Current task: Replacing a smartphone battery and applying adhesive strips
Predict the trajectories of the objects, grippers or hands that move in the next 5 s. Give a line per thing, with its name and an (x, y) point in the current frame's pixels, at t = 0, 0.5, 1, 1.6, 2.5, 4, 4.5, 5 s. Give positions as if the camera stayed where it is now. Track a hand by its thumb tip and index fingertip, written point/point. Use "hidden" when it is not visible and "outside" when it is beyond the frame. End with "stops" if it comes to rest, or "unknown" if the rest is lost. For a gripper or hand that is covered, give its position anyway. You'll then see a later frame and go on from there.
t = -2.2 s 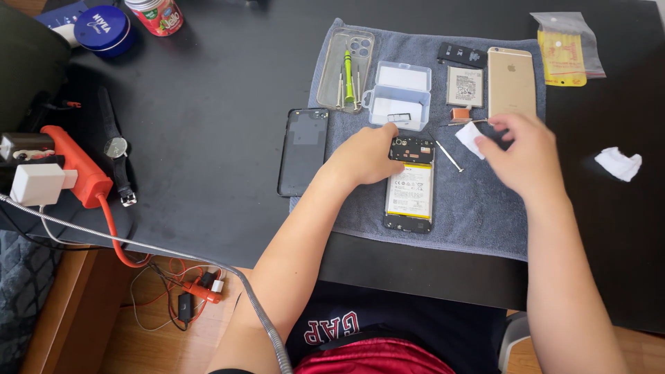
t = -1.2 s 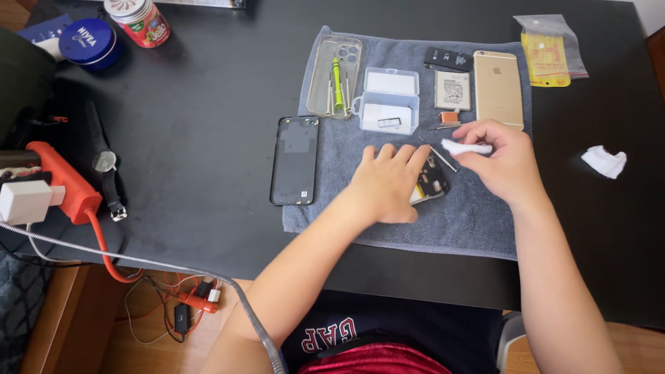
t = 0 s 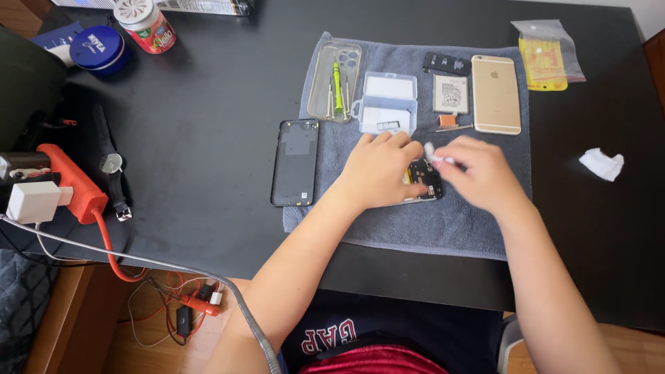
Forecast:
small folded white wipe: (436, 156) (431, 161) (431, 162) (417, 168) stops
left hand: (422, 189)/(416, 159) (415, 209)/(407, 162) (409, 206)/(407, 162) (401, 209)/(402, 162) stops
right hand: (440, 164)/(433, 158) (436, 166)/(430, 166) (437, 168)/(432, 170) (425, 173)/(418, 174) (430, 175)/(426, 178) stops

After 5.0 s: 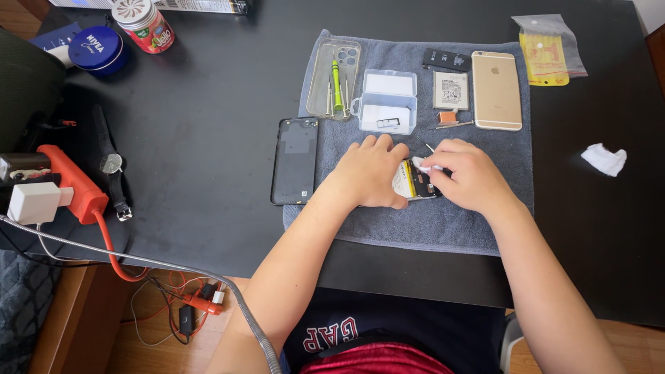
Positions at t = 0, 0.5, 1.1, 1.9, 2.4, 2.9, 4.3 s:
opened smartphone with exposed battery: (401, 182) (402, 183) (401, 183) (403, 182) (402, 179) (388, 190) (420, 174)
small folded white wipe: (423, 165) (424, 171) (423, 164) (427, 168) (424, 164) (406, 171) (443, 155)
left hand: (404, 206)/(402, 159) (404, 206)/(403, 159) (404, 206)/(403, 159) (404, 205)/(404, 159) (406, 205)/(403, 156) (396, 215)/(392, 166) (425, 204)/(416, 152)
right hand: (432, 171)/(426, 174) (431, 173)/(426, 177) (433, 170)/(427, 173) (434, 170)/(430, 173) (430, 169)/(429, 170) (417, 177)/(406, 177) (453, 161)/(444, 164)

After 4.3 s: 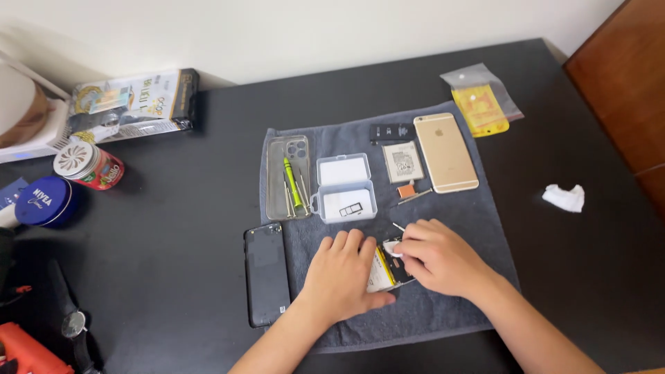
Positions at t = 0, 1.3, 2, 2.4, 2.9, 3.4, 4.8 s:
small folded white wipe: (393, 248) (392, 264) stops
right hand: (403, 253)/(396, 257) (405, 265)/(397, 271) stops

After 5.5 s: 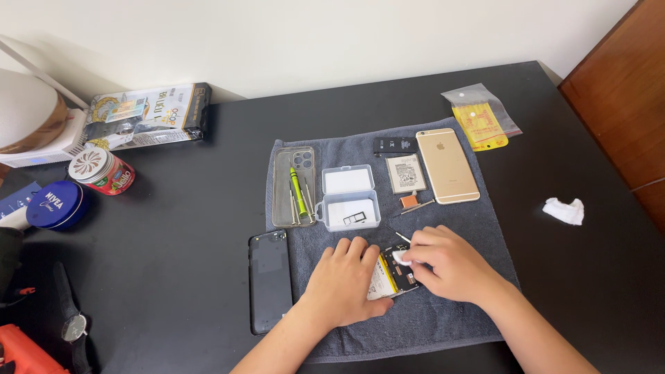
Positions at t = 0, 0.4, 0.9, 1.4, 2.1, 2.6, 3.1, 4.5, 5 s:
small folded white wipe: (402, 258) (404, 277) (406, 278) (396, 265) (392, 264) (394, 251) (387, 268) (368, 293) (375, 267)
left hand: (390, 304)/(372, 260) (390, 304)/(372, 259) (389, 305)/(372, 260) (390, 304)/(371, 259) (389, 305)/(371, 260) (389, 297)/(357, 258) (357, 277)/(357, 248) (354, 294)/(364, 260) (353, 295)/(363, 258)
right hand: (412, 262)/(405, 266) (417, 278)/(409, 286) (419, 282)/(412, 289) (406, 269)/(405, 279) (401, 265)/(406, 276) (404, 257)/(399, 259) (398, 274)/(393, 278) (385, 292)/(373, 294) (386, 276)/(380, 276)

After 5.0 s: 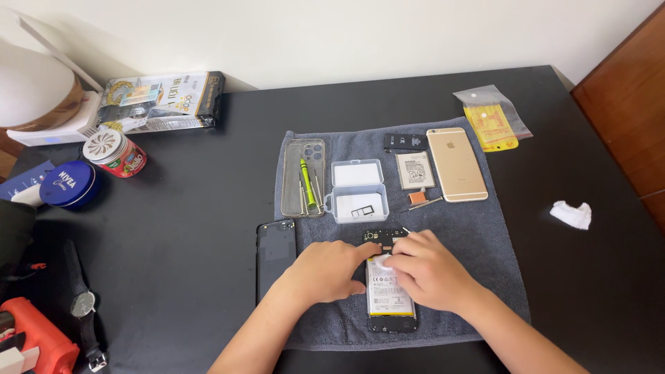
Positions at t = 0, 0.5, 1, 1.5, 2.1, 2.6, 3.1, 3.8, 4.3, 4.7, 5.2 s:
small folded white wipe: (382, 262) (373, 274) (390, 284) (409, 265) (403, 260) (406, 265) (406, 260) (407, 262) (412, 279) (409, 265) (406, 261)
left hand: (360, 288)/(371, 253) (360, 292)/(374, 244) (357, 288)/(378, 258) (377, 320)/(421, 275) (388, 301)/(380, 251) (385, 299)/(390, 251) stops
right hand: (393, 271)/(386, 271) (388, 280)/(378, 282) (399, 289)/(394, 292) (421, 265)/(412, 271) (413, 262)/(416, 271) (413, 264)/(419, 276) (414, 260)/(420, 270) (417, 267)/(420, 278) (420, 275)/(425, 286) (420, 269)/(425, 281) (417, 263)/(418, 273)

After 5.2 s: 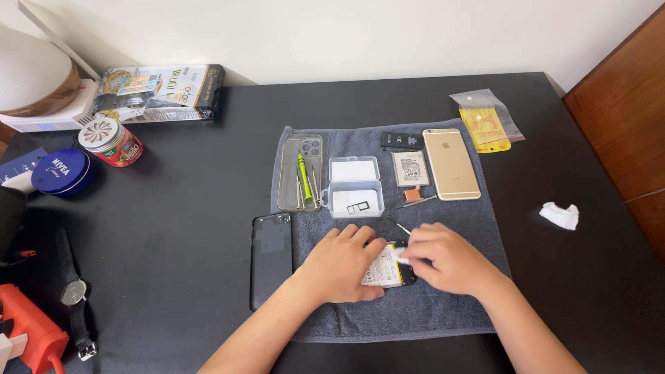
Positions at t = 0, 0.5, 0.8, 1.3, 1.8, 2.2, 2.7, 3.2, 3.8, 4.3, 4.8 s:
small folded white wipe: (400, 256) (401, 263) (404, 270) (404, 268) (400, 258) (400, 261) (402, 264) (403, 264) (401, 258) (403, 261) (404, 264)

